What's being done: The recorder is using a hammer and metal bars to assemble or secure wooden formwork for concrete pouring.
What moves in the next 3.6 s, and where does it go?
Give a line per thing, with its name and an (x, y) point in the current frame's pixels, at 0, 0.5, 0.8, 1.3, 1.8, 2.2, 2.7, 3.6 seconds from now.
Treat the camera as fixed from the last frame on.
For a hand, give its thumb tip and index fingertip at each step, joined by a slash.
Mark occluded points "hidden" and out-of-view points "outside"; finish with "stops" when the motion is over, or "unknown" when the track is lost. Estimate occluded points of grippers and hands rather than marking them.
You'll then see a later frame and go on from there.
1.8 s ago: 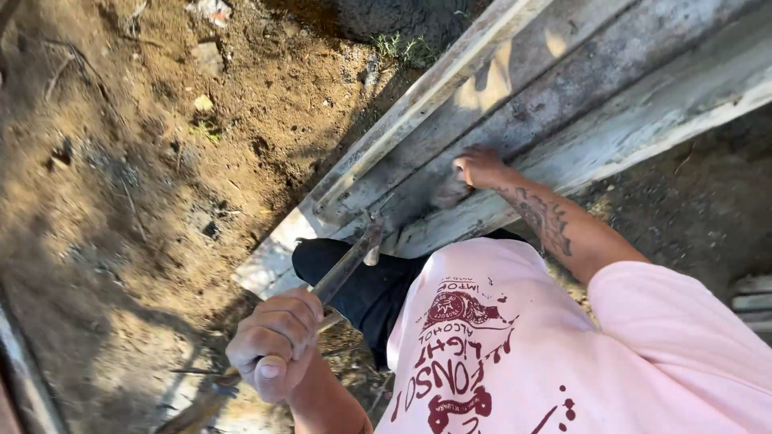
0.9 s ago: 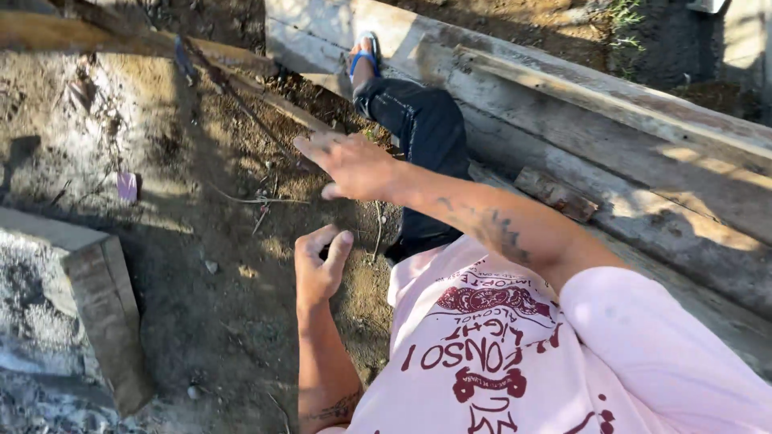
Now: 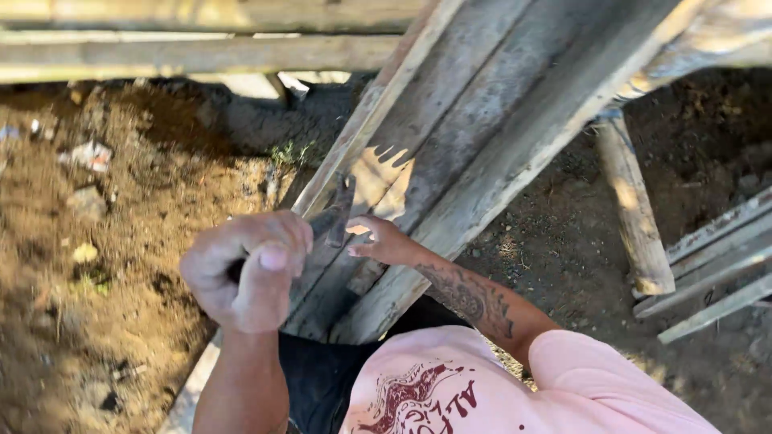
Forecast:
metal-handled claw hammer: (317, 224) (436, 193) (375, 173) (385, 153) (363, 228) (316, 219) (305, 220) (424, 34)
small wooden block: (365, 275) (365, 275) (365, 275) (365, 275) (365, 275) (371, 274) (387, 248) (436, 127)
left hand: (269, 263)/(278, 277) (425, 279)/(419, 259) (406, 208)/(381, 188) (400, 177)/(390, 179) (348, 242)/(367, 222) (345, 210)/(330, 199) (323, 208)/(308, 200) outside
right hand: (353, 244)/(350, 224) (467, 130)/(449, 114) (418, 170)/(425, 129) (380, 257)/(364, 239) (382, 261)/(379, 257) (378, 261)/(376, 257) (412, 251)/(408, 229) (415, 126)/(416, 115)

